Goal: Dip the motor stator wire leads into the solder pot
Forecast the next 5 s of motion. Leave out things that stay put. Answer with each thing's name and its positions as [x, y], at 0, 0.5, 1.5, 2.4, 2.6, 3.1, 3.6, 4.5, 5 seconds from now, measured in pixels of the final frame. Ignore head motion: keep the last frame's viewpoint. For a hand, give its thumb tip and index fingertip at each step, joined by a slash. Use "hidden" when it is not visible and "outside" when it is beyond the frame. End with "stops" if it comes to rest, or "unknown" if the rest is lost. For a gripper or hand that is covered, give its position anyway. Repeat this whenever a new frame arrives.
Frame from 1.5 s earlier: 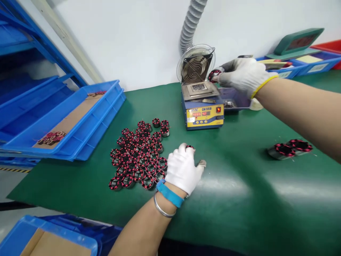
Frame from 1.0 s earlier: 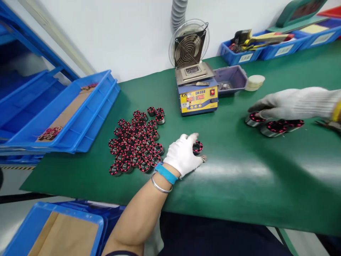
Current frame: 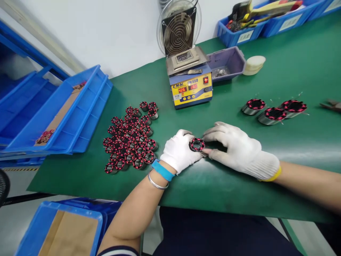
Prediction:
black and red motor stator: [197, 145] [194, 143] [200, 129] [201, 115] [191, 47] [180, 42] [172, 57] [186, 32] [179, 48]
left hand: [204, 152]/[196, 143] [201, 147]/[192, 141] [189, 127]/[187, 134] [166, 125]/[179, 136] [202, 140]/[198, 141] [216, 148]/[207, 141] [191, 126]/[180, 117] [166, 125]/[155, 114] [171, 128]/[158, 117]
right hand: [203, 148]/[202, 142] [207, 142]/[206, 136] [199, 132]/[198, 118] [201, 116]/[202, 100] [194, 61]/[199, 38] [183, 54]/[187, 38] [177, 60]/[182, 42] [187, 42]/[194, 31] [182, 52]/[190, 49]

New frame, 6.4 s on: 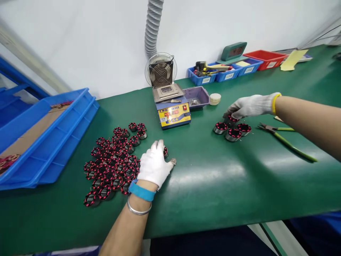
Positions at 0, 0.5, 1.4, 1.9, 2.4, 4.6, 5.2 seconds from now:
black and red motor stator: [231, 117] [232, 124] stops
black and red motor stator: [164, 151] [170, 153] [179, 145] [179, 144] [181, 142] [164, 135] [166, 83]
left hand: [171, 158]/[162, 141] [178, 154]/[168, 146] [173, 156]/[174, 159] [184, 163]/[172, 170] [174, 152]/[171, 164] [165, 142]/[160, 137] [164, 148]/[157, 138]
right hand: [230, 101]/[225, 105] [185, 161]/[178, 144] [178, 148]/[175, 136] [178, 147]/[175, 134] [179, 146]/[177, 132] [159, 139]/[161, 133] [166, 91]/[162, 78]

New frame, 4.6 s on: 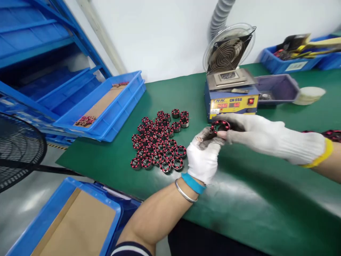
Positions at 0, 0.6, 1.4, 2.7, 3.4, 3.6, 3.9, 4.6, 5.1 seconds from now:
black and red motor stator: [220, 127] [237, 64] [244, 49] [239, 62] [298, 79] [322, 85] [332, 98] outside outside
black and red motor stator: hidden hidden hidden hidden [197, 146] [203, 149] [211, 153] [216, 150] [226, 147]
left hand: [221, 136]/[215, 129] [212, 142]/[204, 130] [204, 142]/[189, 130] [214, 151]/[195, 131] [232, 163]/[220, 141] [243, 170]/[231, 143] [224, 165]/[212, 143] [223, 157]/[214, 147] [223, 153]/[225, 150]
right hand: [217, 130]/[212, 125] [234, 75]/[232, 58] [239, 61]/[244, 49] [234, 65]/[246, 64] unknown

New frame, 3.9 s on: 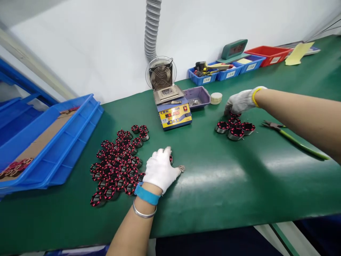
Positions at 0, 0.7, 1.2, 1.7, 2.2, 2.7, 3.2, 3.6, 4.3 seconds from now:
black and red motor stator: [219, 102] [236, 119] stops
black and red motor stator: [169, 159] [173, 154] [177, 150] [179, 146] [178, 145] [178, 130] [166, 81] [167, 88] [161, 139]
left hand: [180, 165]/[169, 148] [178, 159]/[171, 152] [176, 156]/[177, 153] [178, 149]/[176, 158] [182, 149]/[177, 158] [160, 146]/[166, 150] [190, 154]/[179, 147] [193, 155]/[180, 147] [163, 144]/[160, 135]

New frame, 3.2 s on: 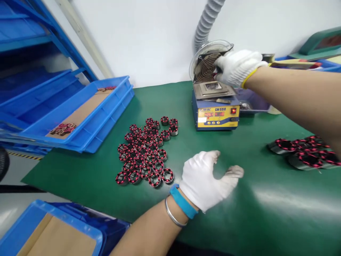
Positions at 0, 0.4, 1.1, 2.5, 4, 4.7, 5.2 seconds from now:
black and red motor stator: [218, 73] [215, 80] [200, 140] [218, 77] hidden hidden hidden
black and red motor stator: [165, 135] [165, 135] [165, 135] [165, 135] [207, 163] [216, 164] [219, 160]
left hand: [239, 170]/[220, 155] [242, 172]/[220, 155] [202, 146]/[200, 135] [183, 146]/[168, 135] [213, 170]/[203, 157] [224, 173]/[214, 160] [216, 168]/[218, 154]
right hand: [213, 78]/[218, 68] [210, 85]/[215, 74] [197, 142]/[195, 122] [214, 80]/[218, 74] unknown

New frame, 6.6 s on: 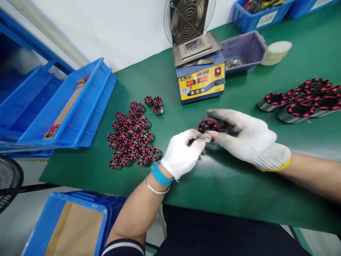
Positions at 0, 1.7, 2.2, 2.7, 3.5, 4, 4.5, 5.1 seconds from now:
black and red motor stator: [209, 127] [190, 18] [188, 111] [192, 84] [199, 26] [214, 12] [264, 122] [264, 122]
black and red motor stator: [155, 154] [155, 154] [155, 154] hidden hidden [173, 133] [190, 138] [200, 134]
left hand: [212, 134]/[202, 143] [217, 138]/[206, 128] [182, 117]/[174, 111] [188, 127]/[174, 116] [192, 132]/[176, 117] [173, 136]/[172, 127] [198, 144]/[190, 134] [195, 141]/[197, 122]
right hand: [207, 130]/[204, 112] [187, 31]/[196, 13] [174, 113]/[176, 111] unknown

